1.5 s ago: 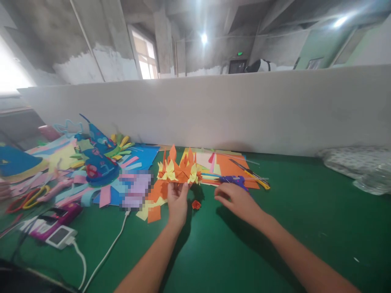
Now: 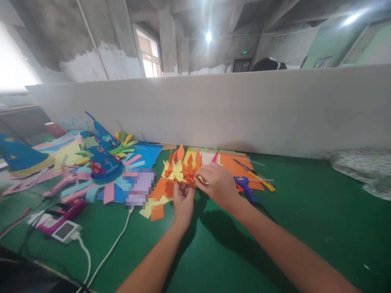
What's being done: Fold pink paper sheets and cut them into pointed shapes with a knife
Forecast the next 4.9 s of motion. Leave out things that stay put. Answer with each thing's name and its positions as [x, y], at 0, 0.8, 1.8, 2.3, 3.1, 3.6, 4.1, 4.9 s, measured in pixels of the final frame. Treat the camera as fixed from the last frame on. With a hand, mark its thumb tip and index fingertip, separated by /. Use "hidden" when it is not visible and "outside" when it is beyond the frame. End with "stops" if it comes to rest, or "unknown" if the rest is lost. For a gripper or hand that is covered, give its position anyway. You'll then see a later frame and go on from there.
blue hot glue gun: [244, 185] [244, 185] [244, 185] [244, 185] [244, 185] [244, 185] [242, 185] [293, 178]
left hand: [197, 184]/[188, 182] [192, 182]/[189, 185] [193, 182]/[189, 183] [194, 182]/[189, 180] [193, 182]/[187, 175] [190, 180]/[185, 181] [188, 180]/[184, 181] [187, 176]/[185, 181]
right hand: [195, 176]/[197, 180] [192, 179]/[195, 182] [191, 182]/[196, 186] [192, 182]/[196, 186] [192, 182]/[195, 186] [199, 185]/[197, 184] [250, 198]/[252, 195] [297, 186]/[295, 183]

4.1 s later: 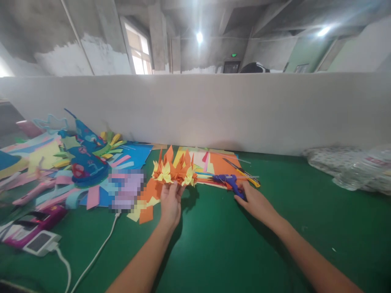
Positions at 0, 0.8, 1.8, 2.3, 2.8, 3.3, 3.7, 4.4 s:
orange and yellow paper crown: [174, 169] [179, 169] [180, 166] [175, 165] [159, 139] [158, 148] stops
blue hot glue gun: [230, 182] [276, 174] [269, 176] stops
left hand: [177, 180]/[174, 181] [176, 176]/[174, 181] [171, 171]/[174, 168] [163, 174]/[165, 174] [180, 186]/[180, 180] [199, 211]/[208, 208] [207, 218]/[216, 222] [198, 207]/[209, 206]
right hand: [238, 195]/[239, 192] [278, 182]/[277, 179] [191, 177]/[191, 156] [182, 171]/[178, 154] [165, 148]/[159, 136] [209, 175]/[207, 166] [220, 184]/[217, 167] [215, 167]/[210, 164]

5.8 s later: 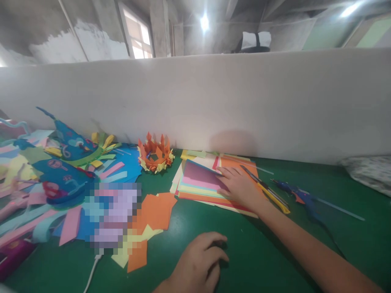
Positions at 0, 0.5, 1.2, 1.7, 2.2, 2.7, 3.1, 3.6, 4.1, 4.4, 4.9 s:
left hand: [212, 264]/[230, 263] [210, 253]/[226, 256] [207, 249]/[223, 252] [206, 248]/[222, 250] [206, 249]/[222, 251] [206, 248]/[221, 249] [204, 235]/[215, 240] [186, 201]/[192, 192] [181, 189]/[185, 177] [181, 190]/[187, 178] [181, 187]/[184, 180]
right hand: [219, 187]/[216, 178] [220, 186]/[221, 189] [219, 186]/[220, 190] [220, 180]/[221, 187] [220, 178]/[222, 185] [215, 177]/[215, 181] [218, 171]/[217, 173] [212, 178]/[210, 180] [203, 184]/[207, 185] [205, 182]/[208, 185] [204, 181]/[207, 183]

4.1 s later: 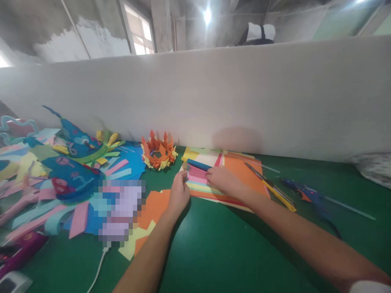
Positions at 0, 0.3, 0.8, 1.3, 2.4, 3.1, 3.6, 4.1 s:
bunch of pink paper sheets: [198, 173] [198, 173] [195, 173] [198, 169] [199, 168] [207, 186] [206, 186] [211, 178]
left hand: [185, 185]/[189, 173] [184, 186]/[190, 174] [185, 184]/[188, 176] [192, 174]/[191, 174] [197, 176]/[201, 172] [205, 183]/[207, 178] [204, 180]/[205, 172] [203, 167]/[198, 159]
right hand: [207, 181]/[210, 181] [209, 178]/[212, 181] [208, 178]/[211, 180] [208, 176]/[213, 180] [210, 172]/[210, 175] [222, 187]/[216, 176] [222, 199]/[214, 193] [218, 183]/[215, 179]

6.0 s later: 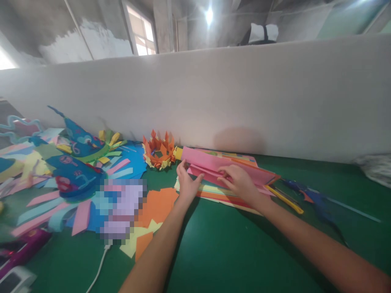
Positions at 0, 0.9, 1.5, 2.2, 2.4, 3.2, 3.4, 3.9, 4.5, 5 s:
stack of multicolored paper: [221, 178] [219, 173] [220, 170] [218, 169] [219, 169] [251, 194] stops
bunch of pink paper sheets: [219, 168] [212, 179] [218, 190] [216, 205] [219, 226] [242, 227] [220, 210] [214, 190] [217, 179] [221, 169]
left hand: [201, 173]/[186, 160] [196, 178]/[193, 162] [218, 183]/[227, 183] [213, 182]/[225, 181] [220, 188]/[226, 178] [195, 181]/[197, 176] [195, 184]/[192, 178] [188, 181]/[186, 171] [188, 167]/[200, 160] [194, 175]/[202, 171]
right hand: [219, 176]/[218, 174] [224, 180]/[217, 183] [221, 191]/[211, 187] [240, 221]/[230, 220] [263, 253]/[249, 248] [277, 258]/[258, 252] [254, 214]/[240, 215] [244, 188]/[234, 187] [232, 199]/[228, 191] [230, 187]/[227, 190]

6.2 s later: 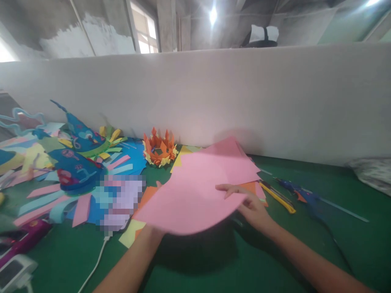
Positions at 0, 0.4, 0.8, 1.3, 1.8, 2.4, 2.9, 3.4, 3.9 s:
pink paper sheets: [189, 199] [195, 212] [205, 237] [209, 240] [206, 224] [208, 225] stops
right hand: [229, 198]/[226, 201] [231, 192]/[230, 199] [230, 192]/[234, 199] [228, 194]/[231, 201] [224, 203]/[223, 182] [215, 217]/[216, 192] [214, 218]/[217, 192] unknown

